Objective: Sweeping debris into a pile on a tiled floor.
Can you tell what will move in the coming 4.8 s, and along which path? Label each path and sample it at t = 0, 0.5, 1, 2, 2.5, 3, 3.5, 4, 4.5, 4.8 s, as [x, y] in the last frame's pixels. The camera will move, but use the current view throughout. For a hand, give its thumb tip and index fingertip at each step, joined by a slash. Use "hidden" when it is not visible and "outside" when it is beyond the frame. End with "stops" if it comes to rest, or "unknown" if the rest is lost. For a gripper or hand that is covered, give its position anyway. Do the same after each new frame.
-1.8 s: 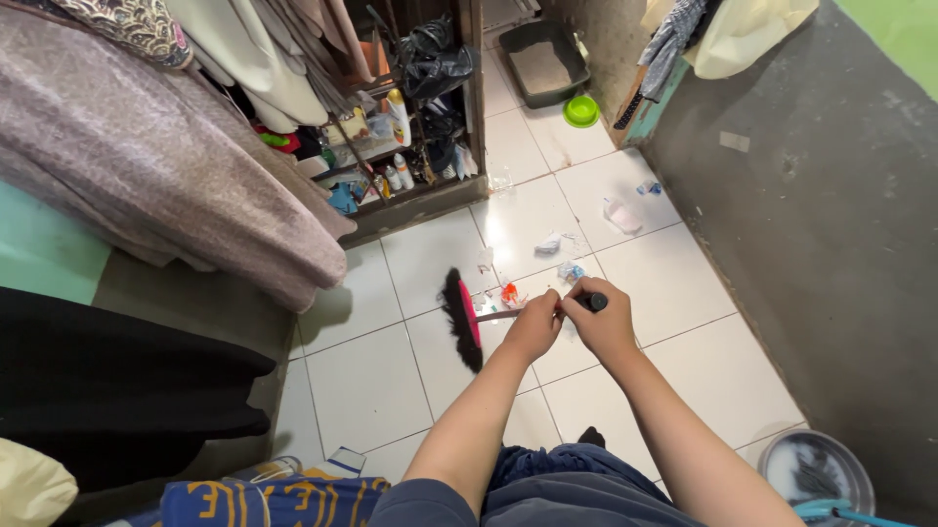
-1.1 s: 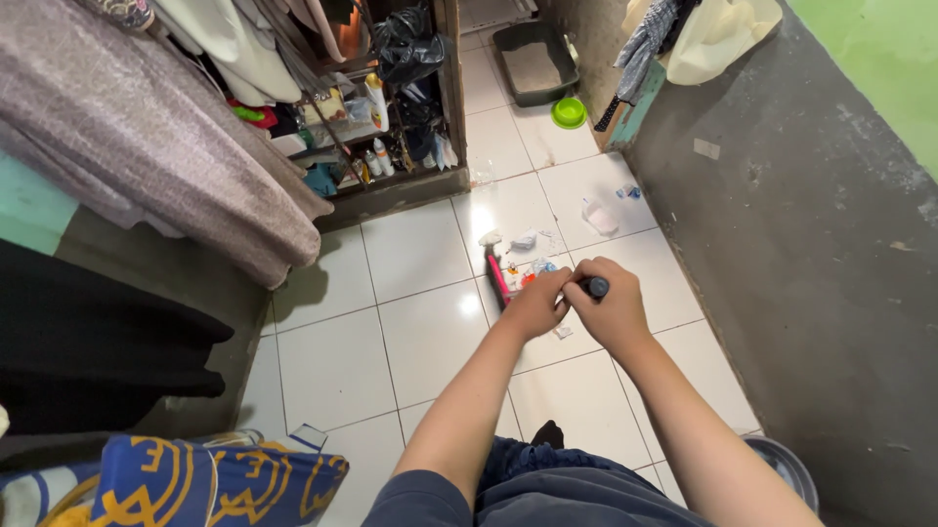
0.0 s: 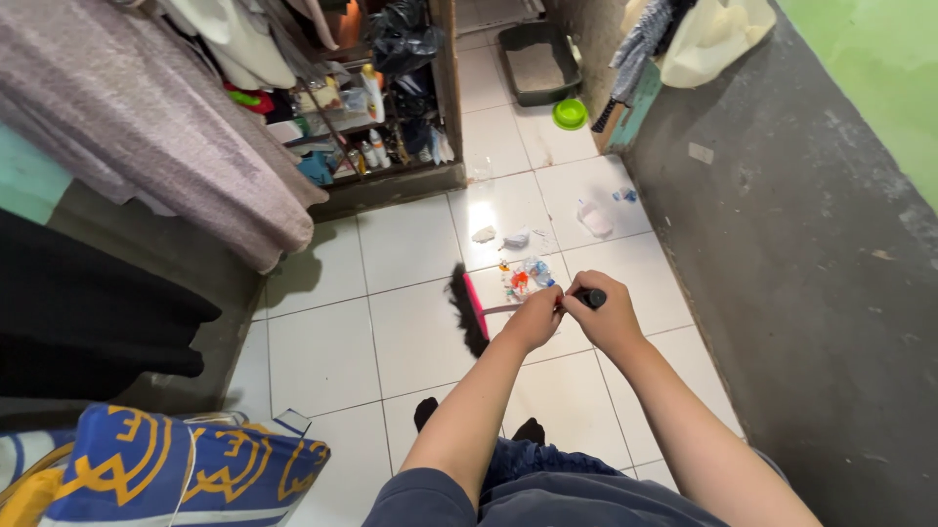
pink broom with black bristles: [485, 309] [504, 288] [474, 293] [596, 313] [620, 302] [742, 269] [671, 272] [612, 258] [679, 171] [643, 183]
crumpled light blue wrapper: [538, 271] [536, 270] [505, 277] [549, 304] [594, 295] [626, 293] [626, 293] [603, 275] [536, 310] [536, 310]
pale pink paper piece: [594, 220] [594, 220] [594, 220] [594, 220] [594, 220] [594, 220] [594, 220] [594, 220] [594, 220] [622, 190]
left hand: [560, 311]/[559, 305] [582, 304]/[576, 297] [567, 308]/[559, 299] [639, 347]/[652, 340] [697, 316]/[695, 309] [764, 311]/[766, 307] [703, 311]/[705, 307] [674, 269]/[675, 263] [713, 204]/[725, 192] [681, 205]/[695, 194]
right hand: [567, 301]/[573, 301] [585, 296]/[594, 296] [561, 293]/[568, 293] [647, 329]/[661, 337] [727, 301]/[736, 304] [788, 300]/[800, 297] [726, 299]/[732, 296] [703, 244]/[715, 243] [724, 175]/[733, 170] [692, 183]/[698, 178]

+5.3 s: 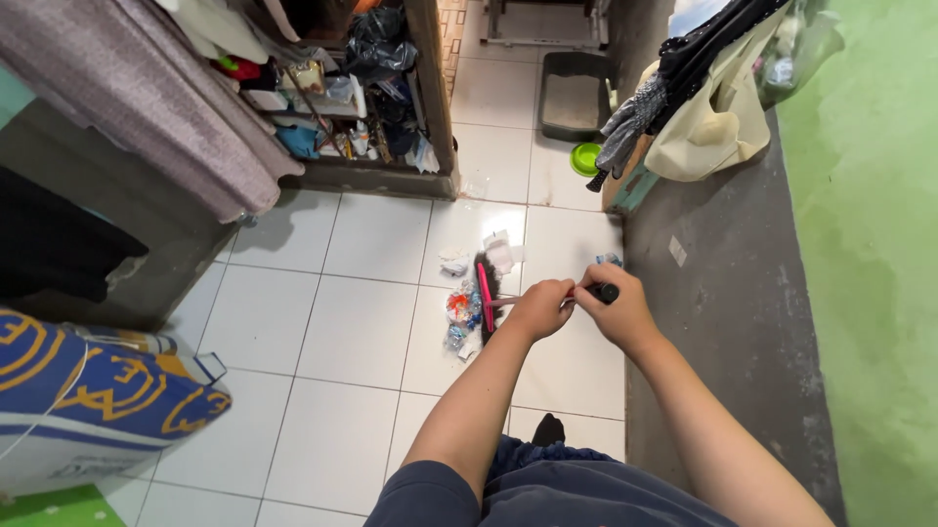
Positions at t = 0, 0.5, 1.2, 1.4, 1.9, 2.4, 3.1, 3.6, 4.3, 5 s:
pink broom with black bristles: [490, 300] [628, 277] [669, 270] [643, 268] [587, 290] [696, 239] [593, 280] [678, 301] [597, 291] [621, 270]
small dark blue wrapper: [607, 261] [620, 261] [658, 260] [678, 260] [676, 256] [676, 256] [601, 272] [513, 261] stops
pale pink paper piece: [501, 253] [535, 260] [535, 260] [535, 260] [515, 260] [489, 256] stops
left hand: [571, 305]/[568, 297] [704, 278]/[704, 267] [711, 297]/[724, 286] [697, 299]/[703, 287] [675, 288]/[658, 281] [728, 268]/[728, 258] [670, 277]/[667, 281] [747, 294]/[741, 287] [642, 310]/[642, 311] [689, 273]/[684, 273]
right hand: [577, 292]/[588, 291] [712, 261]/[722, 257] [717, 289]/[727, 285] [703, 287]/[711, 284] [694, 272]/[702, 271] [727, 258]/[734, 252] [685, 266]/[692, 265] [762, 272]/[770, 273] [656, 302]/[661, 299] [710, 267]/[716, 265]

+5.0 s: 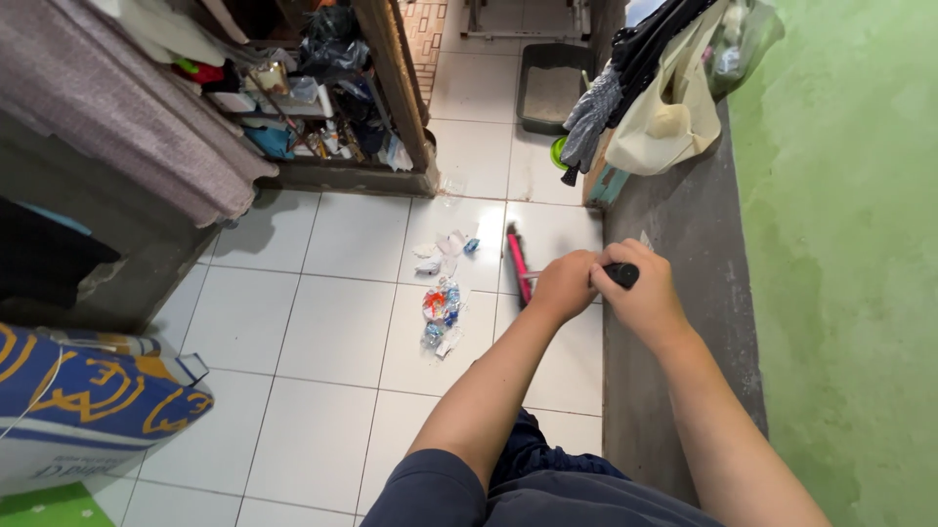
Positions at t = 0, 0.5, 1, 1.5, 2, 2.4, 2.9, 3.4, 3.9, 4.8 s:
pink broom with black bristles: [523, 272] [606, 193] [525, 156] [443, 178] [480, 57] [475, 66] [468, 98] [444, 85] [445, 124] [473, 66]
small dark blue wrapper: [471, 246] [471, 246] [471, 246] [453, 249] [452, 238] stops
pale pink paper piece: [451, 244] [451, 244] [451, 244] [434, 231] stops
clear plastic packaging: [454, 183] [454, 183] [454, 183] [454, 183] [454, 183] [455, 74] [436, 98] [409, 114] stops
left hand: [597, 273]/[594, 273] [639, 232]/[633, 234] [574, 182]/[572, 187] [523, 159]/[521, 161] [530, 61]/[531, 64] [523, 84]/[523, 80] [514, 83]/[507, 73] [500, 70]/[495, 65] [486, 138]/[492, 133] [536, 76]/[534, 65]
right hand: [594, 270]/[601, 267] [621, 212]/[627, 211] [566, 164]/[571, 162] [510, 129]/[514, 127] [511, 36]/[512, 30] [507, 59]/[506, 53] [505, 49]/[500, 48] [482, 51]/[478, 45] [478, 118]/[470, 114] [520, 51]/[518, 45]

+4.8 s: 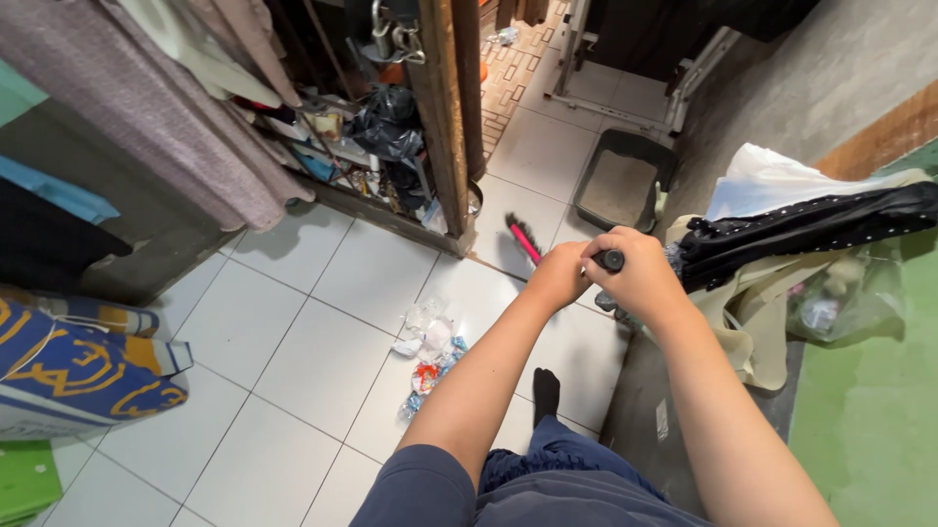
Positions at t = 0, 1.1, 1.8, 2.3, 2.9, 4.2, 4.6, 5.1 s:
pink broom with black bristles: [528, 246] [533, 261] [544, 218] [499, 260] [539, 232] [557, 260] [550, 253] [564, 255]
left hand: [598, 271]/[599, 257] [564, 307]/[563, 299] [560, 263]/[562, 256] [551, 274]/[547, 270] [560, 267]/[560, 264] [575, 300]/[579, 295] [599, 280]/[599, 277] [584, 299]/[584, 296]
right hand: [586, 269]/[586, 259] [549, 305]/[557, 294] [541, 270]/[545, 266] [533, 270]/[534, 267] [536, 270]/[540, 266] [560, 304]/[563, 296] [585, 276]/[588, 269] [571, 309]/[574, 301]

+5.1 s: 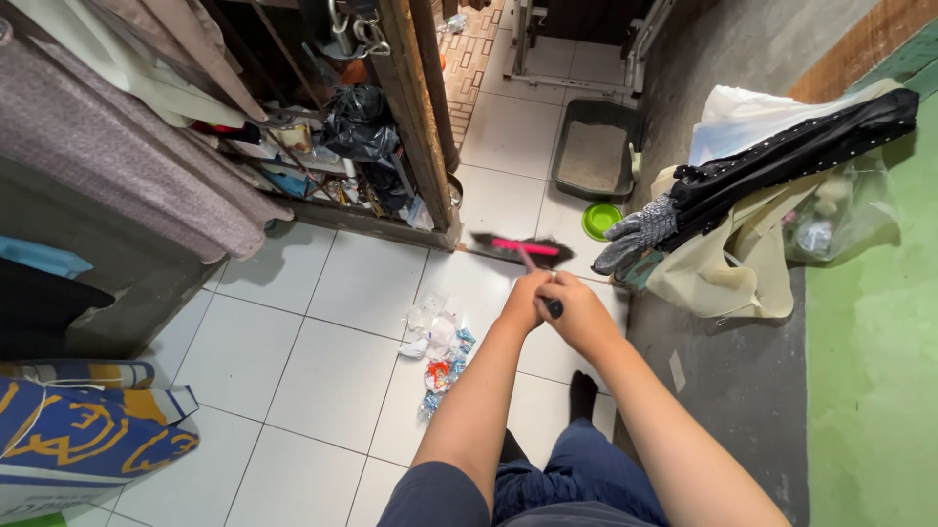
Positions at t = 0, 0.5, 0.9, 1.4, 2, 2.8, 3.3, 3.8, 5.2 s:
pink broom with black bristles: [525, 250] [514, 256] [546, 253] [528, 273] [542, 267] [555, 244] [517, 280] [562, 298] [450, 328]
pale pink paper piece: [443, 332] [443, 332] [443, 332] [443, 332] [443, 332] [443, 332] [443, 332] [443, 332] [396, 352]
clear plastic packaging: [425, 313] [425, 313] [425, 313] [425, 313] [425, 313] [425, 313] [425, 313] [425, 313] [371, 317]
left hand: [554, 291]/[554, 287] [580, 268]/[582, 264] [572, 294]/[577, 288] [606, 268]/[603, 270] [582, 290]/[583, 289] [596, 275]/[597, 272] [591, 288]/[585, 293] [647, 312]/[639, 310] [555, 298]/[544, 307]
right hand: [536, 305]/[538, 297] [563, 268]/[566, 262] [555, 306]/[558, 299] [593, 265]/[596, 257] [571, 299]/[573, 289] [586, 287]/[590, 277] [583, 291]/[585, 284] [659, 320]/[646, 310] [559, 300]/[553, 300]

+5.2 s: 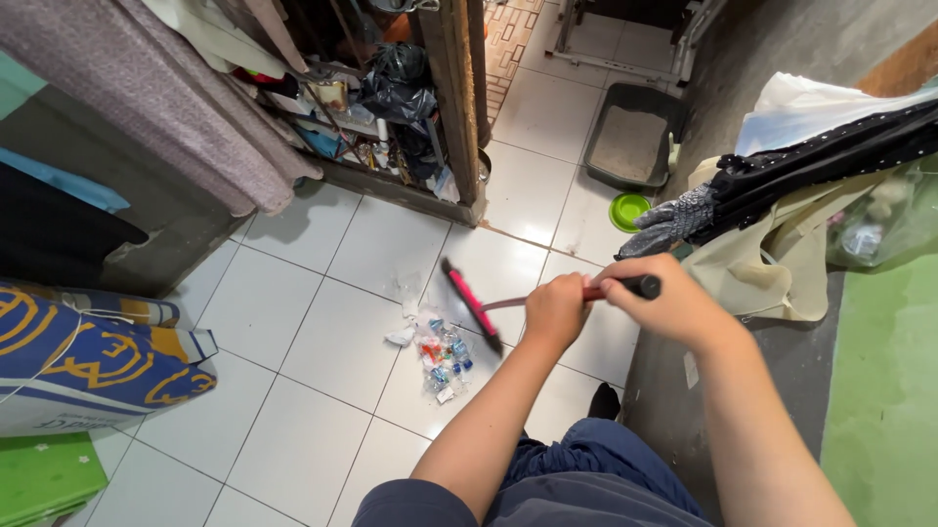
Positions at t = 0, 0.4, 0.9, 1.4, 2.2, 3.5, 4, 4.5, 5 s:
pink broom with black bristles: [482, 306] [535, 248] [462, 284] [413, 342] [556, 147] [533, 180] [526, 218] [519, 224] [515, 215]
red and white wrapper: [431, 351] [431, 351] [431, 351] [377, 375] [452, 321] stops
crumpled light blue wrapper: [438, 376] [438, 376] [438, 376] [413, 392] [467, 344] stops
small dark blue wrapper: [457, 348] [457, 348] [457, 348] [409, 371] [480, 315] stops
pale pink paper piece: [427, 325] [411, 322] [411, 322] [364, 354] [439, 301] stops
clear plastic packaging: [405, 287] [378, 288] [378, 288] [312, 320] [382, 274] stops
left hand: [591, 285]/[579, 294] [584, 283]/[584, 279] [520, 308]/[519, 310] [523, 309]/[523, 314] [604, 173]/[601, 171] [584, 224]/[586, 222] [622, 233]/[615, 231] [605, 241]/[597, 235] [603, 227]/[600, 225]
right hand: [605, 288]/[596, 287] [567, 292]/[566, 283] [506, 320]/[503, 315] [519, 308]/[512, 308] [585, 173]/[597, 161] [597, 227]/[597, 217] [647, 222]/[643, 217] [626, 232]/[624, 227] [632, 223]/[628, 218]

